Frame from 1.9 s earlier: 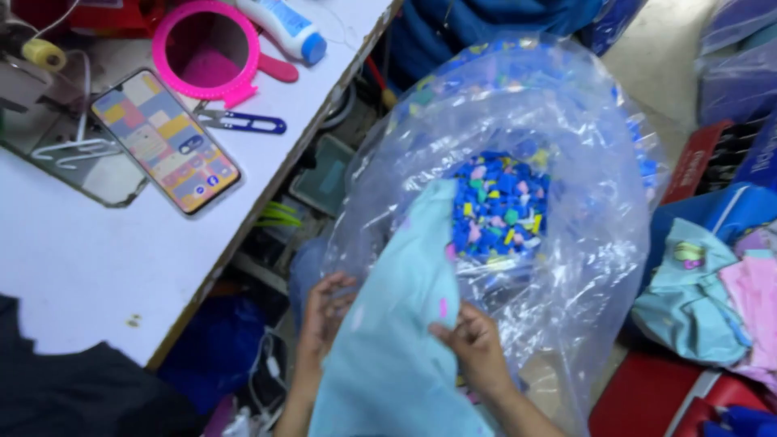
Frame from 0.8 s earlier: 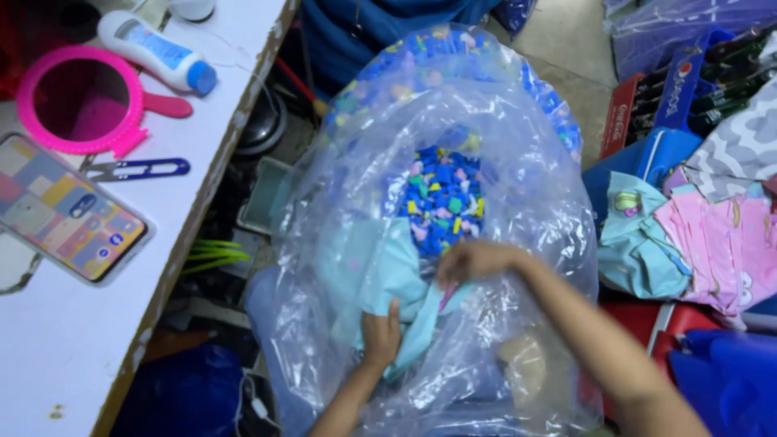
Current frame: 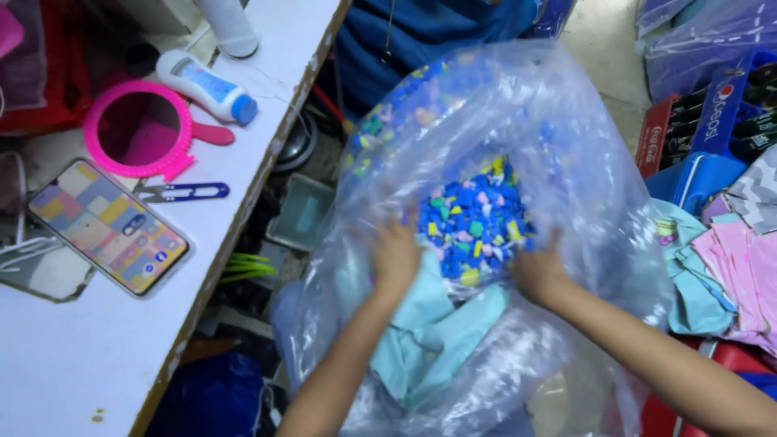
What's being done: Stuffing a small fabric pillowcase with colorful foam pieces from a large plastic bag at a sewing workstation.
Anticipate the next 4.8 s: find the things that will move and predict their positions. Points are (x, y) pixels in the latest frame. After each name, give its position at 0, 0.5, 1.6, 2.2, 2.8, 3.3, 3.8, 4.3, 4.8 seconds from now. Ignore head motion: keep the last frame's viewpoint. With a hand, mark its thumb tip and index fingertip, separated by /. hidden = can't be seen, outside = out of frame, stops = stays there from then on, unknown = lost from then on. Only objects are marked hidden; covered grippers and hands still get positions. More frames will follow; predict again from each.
light blue cartoon-print pillowcase: (425, 325) (445, 311) (404, 294) (418, 267) (408, 274) (437, 256) (461, 327) (319, 335) (319, 336)
large clear plastic bag of foam pieces: (486, 231) (477, 234) (448, 235) stops
left hand: (405, 240)/(407, 209) (432, 346)/(430, 286) (321, 253)/(305, 238) (428, 350)/(421, 348) (377, 325)/(383, 338) (331, 331)/(339, 290) (243, 374)/(249, 366) (143, 326)/(182, 352) (207, 344)/(172, 330)
right hand: (525, 271)/(524, 268) (493, 269)/(494, 271) (477, 281)/(483, 280) (437, 313)/(448, 307) (434, 287)/(442, 302) (554, 225)/(561, 244) (692, 165)/(684, 151) (530, 340)/(523, 313) (396, 360)/(387, 361)

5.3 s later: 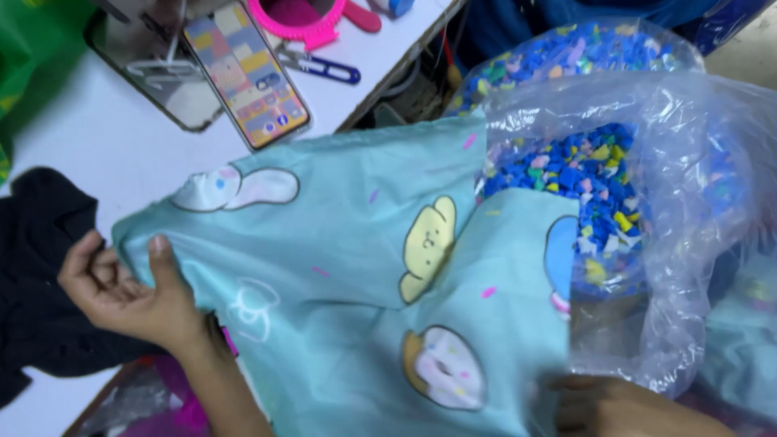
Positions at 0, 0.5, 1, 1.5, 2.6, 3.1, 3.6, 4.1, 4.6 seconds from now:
light blue cartoon-print pillowcase: (364, 279) (357, 273) (375, 274) (452, 266) (497, 268) (465, 243) (456, 239) (426, 220) (433, 229)
left hand: (153, 233)/(95, 239) (273, 225)/(223, 217) (370, 146)/(369, 133) (331, 144)/(346, 116) (341, 229)/(344, 210) (225, 236)/(249, 196) (203, 256)/(203, 184) (161, 229)/(143, 155) (602, 232)/(639, 164)
right hand: (685, 436)/(656, 389) (514, 282)/(549, 295) (539, 289)/(552, 280) (659, 274)/(676, 266) (721, 289)/(731, 285) (750, 355)/(767, 341) (738, 325)/(761, 315) (757, 253)/outside outside

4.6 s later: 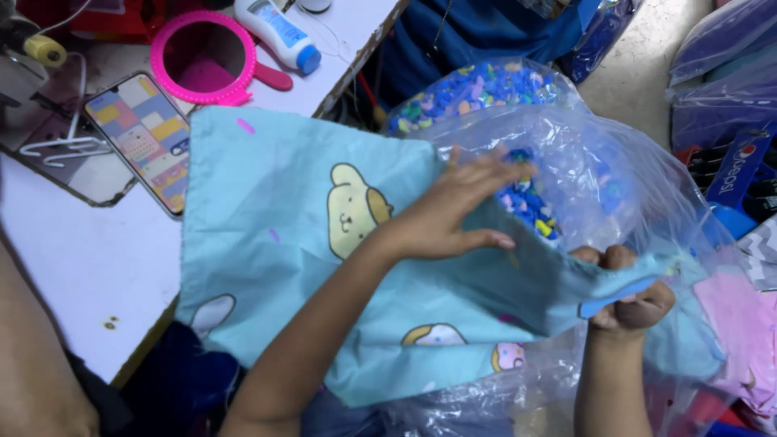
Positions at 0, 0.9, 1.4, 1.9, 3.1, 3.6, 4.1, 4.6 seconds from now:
light blue cartoon-print pillowcase: (376, 267) (391, 284) (388, 286) (427, 311) (330, 290) (336, 291) (350, 292) (357, 295)
sewing needle with thread: hidden hidden hidden hidden outside (149, 64) (369, 147) (414, 290)
left hand: (509, 246)/(523, 185) (497, 288)/(482, 276) (504, 288)/(479, 296) (390, 287)/(380, 276) (347, 219)/(348, 216) (350, 223)/(344, 222) (479, 300)/(498, 292) (404, 286)/(413, 276)
right hand: (670, 255)/(672, 238) (630, 282)/(614, 268) (614, 281)/(611, 290) (497, 239)/(513, 249) (147, 19)/outside (176, 76)/(151, 60) (375, 161)/(372, 153) (423, 305)/(415, 290)

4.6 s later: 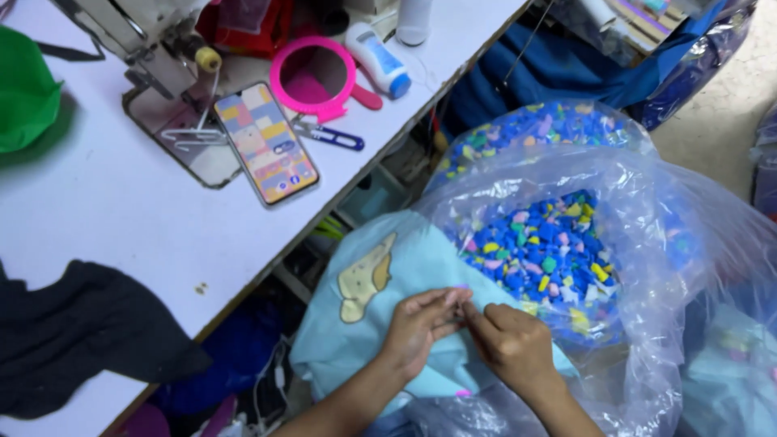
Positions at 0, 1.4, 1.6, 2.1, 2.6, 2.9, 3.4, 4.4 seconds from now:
sewing needle with thread: (463, 305) (453, 332) (451, 338) (466, 330) (457, 306) (441, 303) (450, 314) (485, 309)
left hand: (453, 298)/(463, 291) (448, 311)/(458, 311) (448, 311)/(459, 316) (462, 336)/(469, 343) (458, 312)/(458, 304) (442, 303)/(440, 298) (446, 315)/(444, 309) (471, 346)/(474, 307)
right hand: (470, 320)/(464, 304) (461, 344)/(460, 337) (461, 350)/(456, 343) (475, 331)/(465, 318) (460, 305)/(461, 305) (444, 298)/(442, 297) (448, 309)/(446, 309) (493, 315)/(495, 316)

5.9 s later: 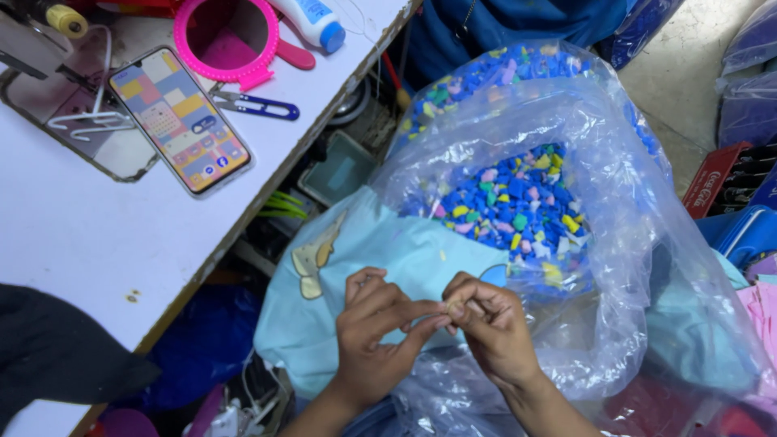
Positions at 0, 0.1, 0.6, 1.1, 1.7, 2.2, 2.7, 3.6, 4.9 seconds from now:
light blue cartoon-print pillowcase: (370, 279) (370, 279) (370, 279) (370, 279) (370, 279) (373, 290) (369, 298) (357, 290) (356, 289)
sewing needle with thread: (447, 311) (444, 310) (431, 309) (443, 302) (517, 292) (583, 279) (519, 264) (476, 300) (462, 305)
left hand: (446, 315)/(445, 309) (442, 315)/(444, 310) (421, 310)/(428, 309) (413, 316)/(415, 307) (360, 303)/(358, 302) (453, 265)/(458, 244) (440, 264)/(435, 254) (455, 308)/(438, 312) (460, 313)/(452, 314)
right hand: (449, 308)/(446, 311) (448, 309)/(444, 314) (436, 318)/(427, 308) (452, 306)/(446, 301) (526, 295)/(521, 289) (611, 288)/(618, 292) (532, 268)/(530, 265) (497, 294)/(488, 294) (480, 312)/(473, 304)

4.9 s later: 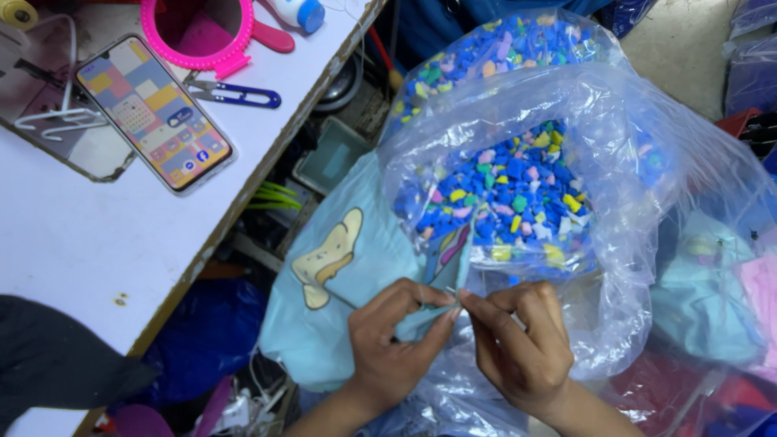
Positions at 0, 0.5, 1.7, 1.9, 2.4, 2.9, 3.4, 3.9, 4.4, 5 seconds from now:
sewing needle with thread: (456, 295) (461, 301) (473, 313) stops
right hand: (476, 302)/(468, 294) (477, 305)/(472, 294) (489, 315)/(482, 310) (491, 313)/(483, 300) (489, 312)/(482, 299) (485, 317)/(480, 306) (487, 319)/(480, 312) stops

